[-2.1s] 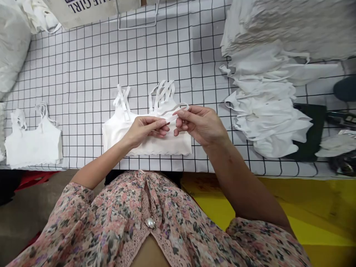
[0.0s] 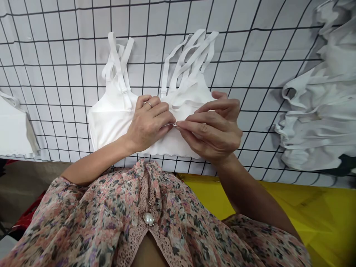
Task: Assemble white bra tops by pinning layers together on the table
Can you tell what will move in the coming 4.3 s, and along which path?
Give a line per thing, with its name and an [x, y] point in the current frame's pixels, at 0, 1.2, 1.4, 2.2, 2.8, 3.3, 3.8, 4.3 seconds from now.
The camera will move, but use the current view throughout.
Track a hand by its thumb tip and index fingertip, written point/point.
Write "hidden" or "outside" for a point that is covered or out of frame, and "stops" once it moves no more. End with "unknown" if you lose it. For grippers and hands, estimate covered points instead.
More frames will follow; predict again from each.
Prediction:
white bra top: [151, 125] [150, 126] [149, 126] [148, 123] [141, 121] stops
white bra top: [322, 135] [322, 135] [322, 135] [322, 135] [322, 135] outside hidden hidden
left hand: [172, 116]/[168, 127] [174, 118]/[170, 118] [173, 117]/[169, 118] [170, 113]/[165, 110] [139, 140]/[132, 114] [100, 129]/[78, 101] [172, 125]/[179, 91] unknown
right hand: [178, 126]/[174, 130] [169, 111]/[179, 120] unknown

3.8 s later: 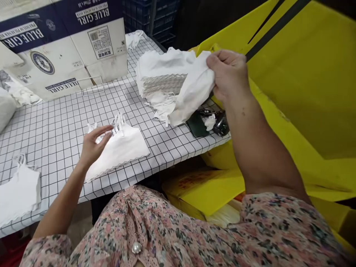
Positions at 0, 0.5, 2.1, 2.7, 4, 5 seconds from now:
white bra top: [194, 88] [144, 100] [112, 103] [92, 110] [112, 113] [91, 76]
left hand: [113, 134]/[113, 128] [137, 79]/[138, 90] [77, 79]/[67, 78] [62, 60]/[78, 76] [85, 53]/[83, 66] [20, 67]/[27, 74]

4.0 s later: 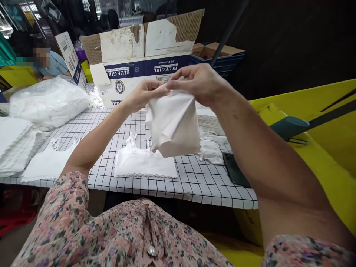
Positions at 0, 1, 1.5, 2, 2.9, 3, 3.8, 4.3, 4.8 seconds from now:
white bra top: [174, 122] [162, 97] [154, 93] [153, 97] [151, 157] [153, 157] [150, 165] [153, 171] [146, 160]
left hand: [172, 83]/[166, 90] [123, 81]/[124, 86] [125, 93]/[122, 91] [119, 100]/[117, 94] [121, 165]/[128, 164] [120, 167]/[127, 164] [129, 157]/[129, 148] [133, 127]/[130, 126] [136, 127]/[136, 130]
right hand: [159, 95]/[167, 93] [185, 91]/[191, 88] [177, 74]/[183, 77] unknown

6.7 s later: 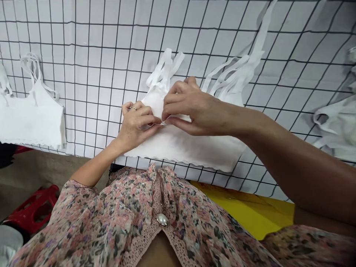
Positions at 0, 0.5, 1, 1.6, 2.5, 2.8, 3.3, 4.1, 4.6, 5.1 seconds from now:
white bra top: [182, 141] [182, 140] [183, 141] [182, 140] [183, 142] [183, 141] [183, 142] [184, 136] [181, 138] [178, 132]
left hand: [163, 124]/[159, 125] [161, 124]/[159, 126] [162, 124]/[161, 126] [162, 124]/[159, 126] [162, 124]/[160, 125] [161, 125]/[160, 126] [161, 123]/[158, 126] [159, 125]/[150, 126] [151, 123]/[145, 112] [146, 140]/[141, 114]
right hand: [164, 118]/[167, 125] [164, 120]/[168, 126] [162, 120]/[171, 126] [165, 116]/[174, 125] [166, 118]/[165, 123] [164, 119]/[163, 124] [162, 120]/[161, 124] [158, 78]/[160, 79] [156, 57]/[150, 54] [195, 150]/[227, 123]

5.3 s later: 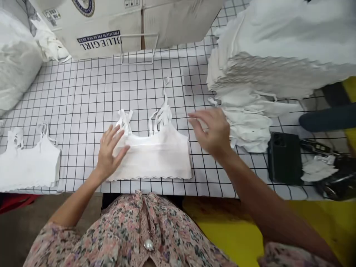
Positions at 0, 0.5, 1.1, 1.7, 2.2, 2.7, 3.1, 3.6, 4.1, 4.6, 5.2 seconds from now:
left hand: [127, 148]/[126, 132] [153, 93]/[156, 104] [167, 119]/[172, 133] [187, 135]/[176, 139] [184, 129]/[175, 134] [186, 132]/[177, 136] [175, 135]/[173, 149] [167, 152]/[166, 157] [160, 152]/[156, 149] [163, 152]/[163, 155] [163, 151]/[162, 155]
right hand: [186, 122]/[182, 117] [158, 89]/[159, 90] [175, 140]/[172, 143] [167, 149]/[174, 153] [164, 153]/[167, 157] [164, 142]/[169, 146] [171, 144]/[172, 146] [167, 153]/[159, 147] [167, 145]/[167, 147] [169, 154]/[169, 155] [169, 156]/[167, 159]

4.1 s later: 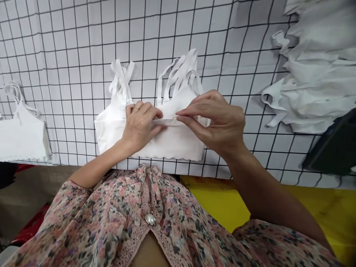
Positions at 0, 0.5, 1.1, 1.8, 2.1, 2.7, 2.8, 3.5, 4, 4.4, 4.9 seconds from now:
white bra top: [309, 98] [309, 98] [309, 98] [309, 98] [309, 98] [309, 98] [309, 98] [309, 98] [309, 98] [325, 64] hidden
left hand: [163, 123]/[158, 120] [167, 125]/[167, 128] [168, 125]/[165, 130] [169, 125]/[166, 131] [172, 131]/[165, 132] [168, 126]/[164, 127] [168, 126]/[163, 127] [164, 124]/[160, 114] [132, 144]/[122, 122] [118, 127]/[123, 114] [155, 120]/[160, 97]
right hand: [175, 116]/[174, 119] [176, 128]/[175, 129] [174, 132]/[172, 136] [173, 131]/[172, 135] [174, 129]/[175, 133] [166, 123]/[177, 130] [167, 123]/[178, 128] [176, 55]/[174, 50] [164, 139]/[184, 111] outside unknown

